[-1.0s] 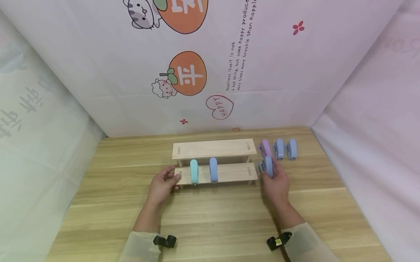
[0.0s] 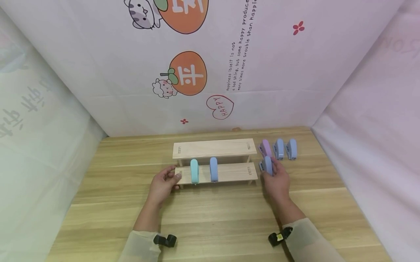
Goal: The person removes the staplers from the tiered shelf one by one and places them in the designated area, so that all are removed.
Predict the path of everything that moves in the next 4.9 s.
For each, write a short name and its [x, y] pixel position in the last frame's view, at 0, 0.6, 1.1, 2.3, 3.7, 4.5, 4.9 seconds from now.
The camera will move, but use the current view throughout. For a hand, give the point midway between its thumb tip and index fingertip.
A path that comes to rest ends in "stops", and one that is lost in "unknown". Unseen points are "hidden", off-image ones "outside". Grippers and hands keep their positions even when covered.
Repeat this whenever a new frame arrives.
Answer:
right hand: [272, 164] [272, 165] [270, 165] [272, 160] [254, 163] [244, 166] [237, 167]

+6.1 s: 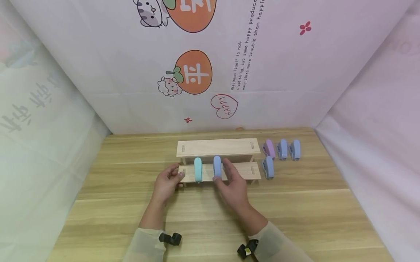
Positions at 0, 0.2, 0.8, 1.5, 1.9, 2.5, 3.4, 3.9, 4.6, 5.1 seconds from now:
blue mini stapler: [217, 168] [217, 168] [217, 168] [217, 168] [217, 168] [218, 169] [226, 168] [230, 168] [233, 168] [236, 168]
right hand: [224, 168] [222, 168] [221, 167] [221, 166] [221, 166] [223, 166] [231, 166] [235, 165] [238, 166] [241, 166]

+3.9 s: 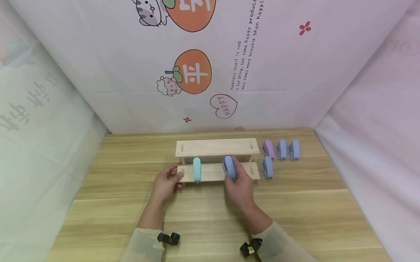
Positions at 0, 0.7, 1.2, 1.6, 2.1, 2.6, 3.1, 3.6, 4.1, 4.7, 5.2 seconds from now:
blue mini stapler: [229, 168] [232, 168] [235, 168] [238, 168] [241, 167] [246, 167] [250, 166] [253, 167] [258, 167] [265, 167] [270, 167]

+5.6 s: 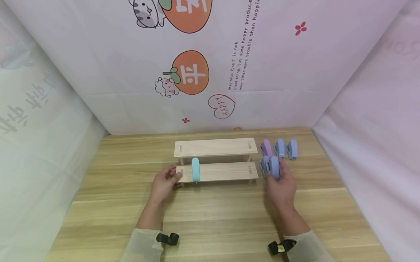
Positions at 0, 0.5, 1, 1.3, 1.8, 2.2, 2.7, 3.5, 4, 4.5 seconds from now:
right hand: [278, 166] [283, 166] [286, 165] stops

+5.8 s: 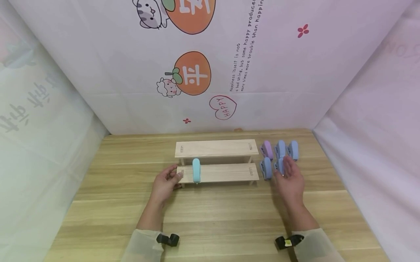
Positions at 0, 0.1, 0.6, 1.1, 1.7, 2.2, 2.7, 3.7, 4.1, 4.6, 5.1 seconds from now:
right hand: [286, 163] [285, 163] [277, 164] [267, 165] [252, 166] [242, 167] [233, 167] [214, 171] [206, 170] [201, 169] [199, 169]

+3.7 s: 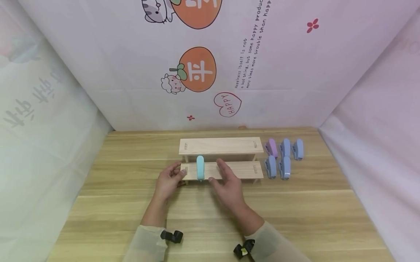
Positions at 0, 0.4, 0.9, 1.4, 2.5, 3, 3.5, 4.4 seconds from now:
mint green mini stapler: [200, 168] [200, 168] [200, 168] [200, 168] [202, 168] [205, 167] [209, 166] [222, 166]
right hand: [218, 169] [211, 168] [206, 167] [203, 166] [205, 165] [210, 164] [214, 164] [227, 163]

